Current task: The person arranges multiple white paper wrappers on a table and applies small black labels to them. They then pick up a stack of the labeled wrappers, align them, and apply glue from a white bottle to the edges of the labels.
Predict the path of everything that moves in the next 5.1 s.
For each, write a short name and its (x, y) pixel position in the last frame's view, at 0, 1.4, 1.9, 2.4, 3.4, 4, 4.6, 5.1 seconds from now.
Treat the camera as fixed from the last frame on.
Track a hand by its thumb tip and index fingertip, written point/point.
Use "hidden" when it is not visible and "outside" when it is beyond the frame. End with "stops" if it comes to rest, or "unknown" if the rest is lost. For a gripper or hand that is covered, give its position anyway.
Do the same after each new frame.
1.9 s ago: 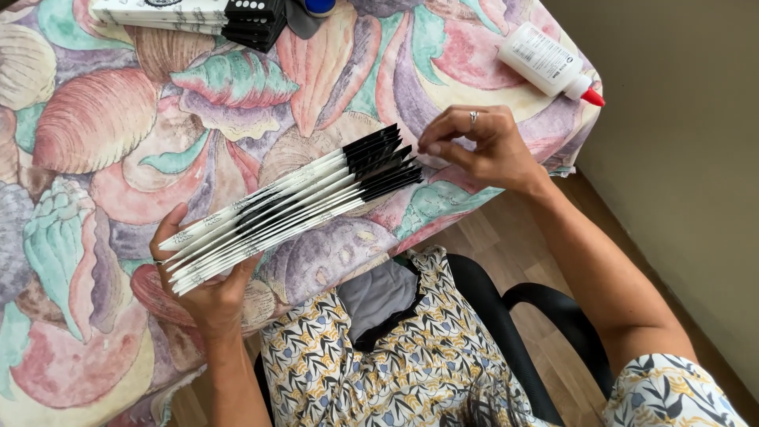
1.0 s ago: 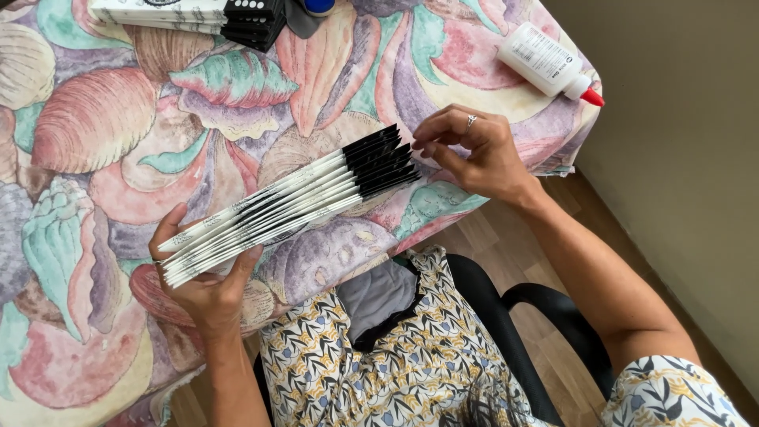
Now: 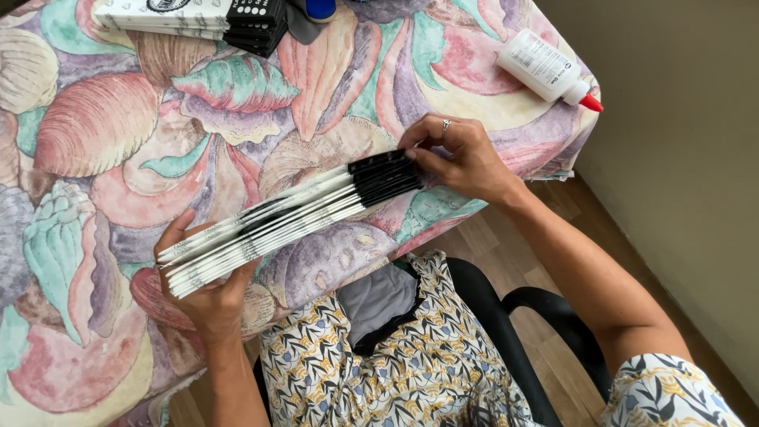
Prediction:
stack of black-and-white paper wrappers: (291, 222) (301, 226) (300, 399) outside outside outside (215, 386) outside
left hand: (259, 244)/(187, 214) (263, 249)/(207, 223) (287, 406)/(225, 316) outside outside (278, 403)/(288, 383) (300, 343)/(290, 306) outside
right hand: (402, 152)/(399, 148) (407, 191)/(406, 179) (426, 302)/(437, 259) outside outside outside/(263, 365) (304, 311)/(276, 283) outside

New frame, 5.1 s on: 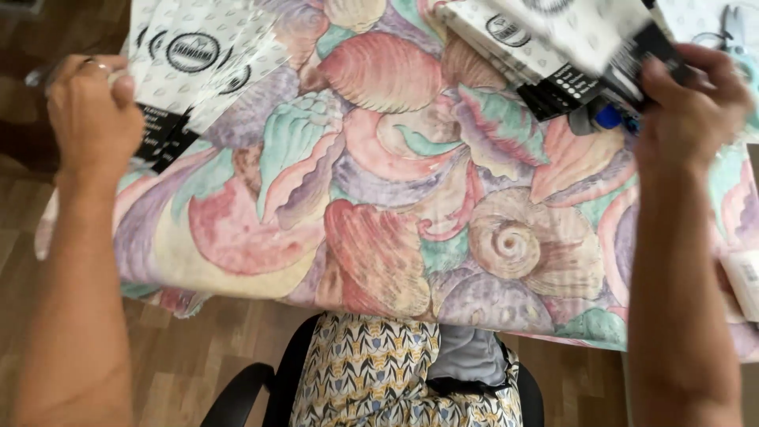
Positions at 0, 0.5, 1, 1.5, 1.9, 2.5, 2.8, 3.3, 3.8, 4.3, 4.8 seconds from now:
stack of black-and-white paper wrappers: (593, 30) (536, 34) (552, 70) hidden hidden hidden hidden hidden hidden hidden hidden
black-and-white shawarma wrapper: (184, 71) (247, 81) (424, 171) (502, 193) (512, 203) (513, 210) (514, 215) (521, 220) (622, 232) stops
black-and-white shawarma wrapper: hidden (209, 66) (380, 152) (390, 182) (390, 182) (390, 182) (390, 182) (390, 182) (498, 210) stops
black-and-white shawarma wrapper: hidden (187, 55) (362, 147) (412, 171) stops
black-and-white shawarma wrapper: hidden (159, 55) (323, 147) (335, 156) stops
left hand: (118, 81)/(124, 68) (231, 114)/(224, 81) (402, 201)/(392, 158) (461, 276)/(475, 264) (475, 308)/(475, 299) (482, 296)/(478, 295) (483, 296)/(483, 295) (442, 275)/(461, 280) (482, 288)/(517, 262) (484, 313)/(485, 300) (486, 298)/(484, 297)
right hand: (644, 66)/(678, 50) (596, 74)/(597, 60) (408, 221)/(403, 206) (505, 271)/(498, 265) (500, 302)/(501, 297) (506, 297)/(510, 297) (509, 296)/(510, 294) (513, 302)/(510, 289) (555, 301)/(552, 292) (504, 309)/(509, 302) (509, 300)/(518, 305)

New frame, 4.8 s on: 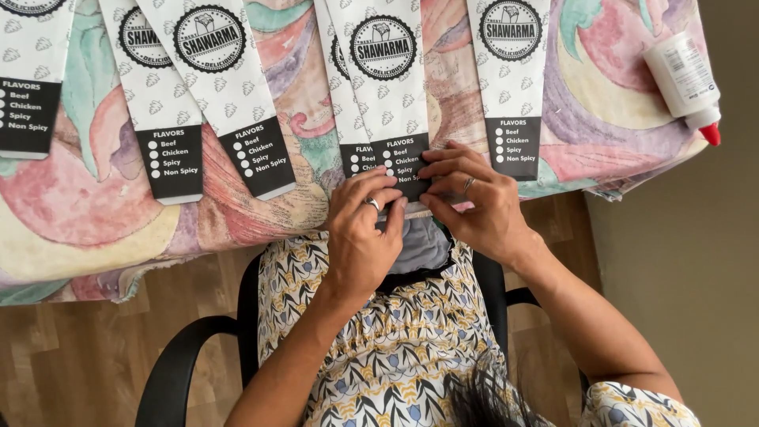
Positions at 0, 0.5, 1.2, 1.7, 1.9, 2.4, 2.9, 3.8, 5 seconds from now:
black-and-white shawarma wrapper: (512, 69) (512, 69) (512, 69) (512, 69) (512, 69) (512, 69) (512, 69) (556, 72) (555, 69)
black-and-white shawarma wrapper: (390, 85) (392, 83) (499, 70) stops
black-and-white shawarma wrapper: (345, 90) (345, 90) (402, 90) (400, 86) (400, 86) (397, 85) (400, 85) (436, 78) (436, 78)
black-and-white shawarma wrapper: (224, 75) (224, 75) (224, 75) (224, 75) (224, 75) (224, 75) (224, 75) (221, 79) (368, 87)
left hand: (401, 198)/(397, 198) (405, 198)/(403, 191) (423, 208)/(424, 195) (412, 214)/(411, 201) (409, 210)/(410, 203) (402, 198)/(405, 185) (407, 198)/(418, 175) (277, 193)/(278, 143) (381, 216)/(376, 204)
right hand: (418, 193)/(429, 196) (420, 195)/(412, 188) (532, 174)/(531, 161) (529, 173)/(531, 163) (429, 210)/(429, 201) (429, 190)/(437, 190) (478, 177)/(472, 169) (556, 165)/(552, 148) (390, 209)/(394, 205)

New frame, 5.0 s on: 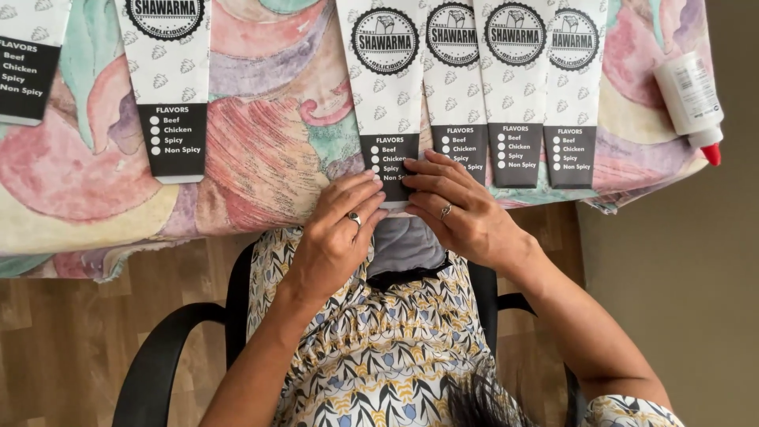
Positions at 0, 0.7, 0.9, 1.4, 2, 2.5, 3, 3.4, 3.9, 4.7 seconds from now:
black-and-white shawarma wrapper: (168, 57) (168, 57) (168, 57) (168, 57) (331, 81) (339, 86) (339, 91) (335, 96) (330, 90) (330, 90)
black-and-white shawarma wrapper: hidden hidden hidden hidden hidden hidden hidden hidden (40, 35) (277, 85)
left hand: (388, 212)/(385, 199) (380, 193)/(388, 181) (382, 193)/(398, 167) (399, 194)/(413, 166) (350, 184)/(369, 150) (358, 212)/(356, 199) (355, 204)/(351, 195) (346, 205)/(353, 196) (21, 58)/outside (295, 164)/(287, 141)
right hand: (402, 205)/(406, 202) (416, 189)/(412, 186) (475, 171)/(463, 162) (469, 185)/(467, 171) (410, 197)/(406, 184) (376, 210)/(379, 198) (370, 201)/(379, 205) (375, 209)/(376, 204) (369, 210)/(360, 202) (371, 201)/(352, 185)

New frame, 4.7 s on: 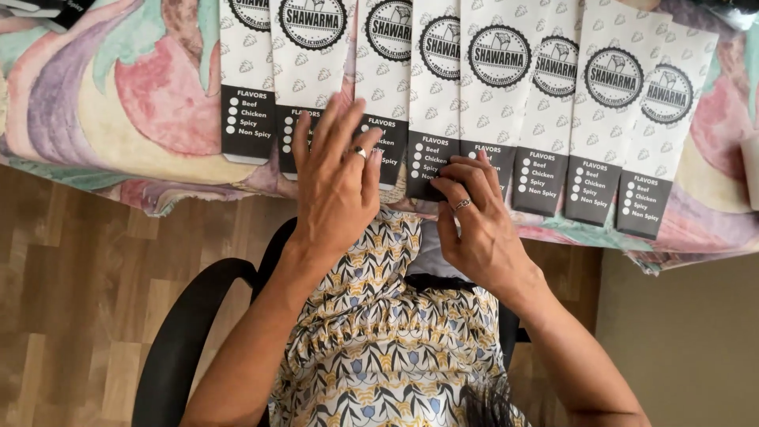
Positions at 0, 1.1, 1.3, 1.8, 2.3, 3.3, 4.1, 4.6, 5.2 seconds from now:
black-and-white shawarma wrapper: (310, 62) (306, 68) (306, 68) (306, 68) (341, 71) (334, 75) stops
black-and-white shawarma wrapper: (247, 53) (243, 57) (243, 57) (243, 57) (243, 57) (243, 57) (243, 57) (243, 57) (276, 67)
left hand: (378, 151)/(377, 127) (373, 188)/(367, 189) (367, 185)/(365, 185) (329, 167)/(339, 155) (344, 169)/(358, 138) (324, 187)/(324, 178) (325, 171)/(322, 160) (305, 175)/(324, 161) (275, 172)/(282, 153)
right hand: (443, 202)/(432, 182) (390, 193)/(393, 196) (391, 191)/(393, 191) (399, 191)/(390, 191) (399, 192)/(378, 181) (334, 191)/(339, 186) (346, 182)/(345, 179) (352, 183)/(344, 180) (353, 188)/(334, 181)

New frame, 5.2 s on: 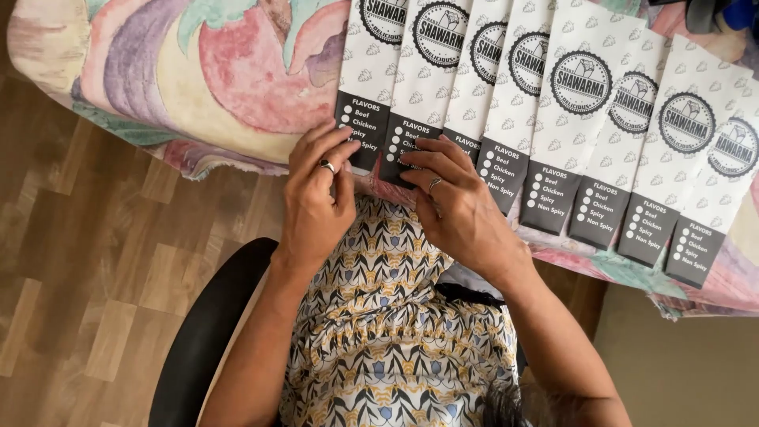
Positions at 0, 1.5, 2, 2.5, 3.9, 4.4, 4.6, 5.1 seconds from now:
black-and-white shawarma wrapper: hidden hidden outside (328, 33) (322, 50) (331, 48) stops
black-and-white shawarma wrapper: hidden hidden hidden hidden hidden hidden outside (282, 10)
left hand: (343, 163)/(356, 145) (303, 127)/(316, 115) (233, 9)/(240, 20) (314, 132)/(331, 113) (300, 146)/(301, 143) outside outside (281, 79)/(281, 70)
right hand: (421, 191)/(404, 181) (374, 181)/(374, 175) (372, 176)/(368, 161) (380, 177)/(371, 167) (326, 164)/(329, 161) (328, 166)/(322, 155) (331, 165)/(323, 155) (328, 158)/(320, 141)

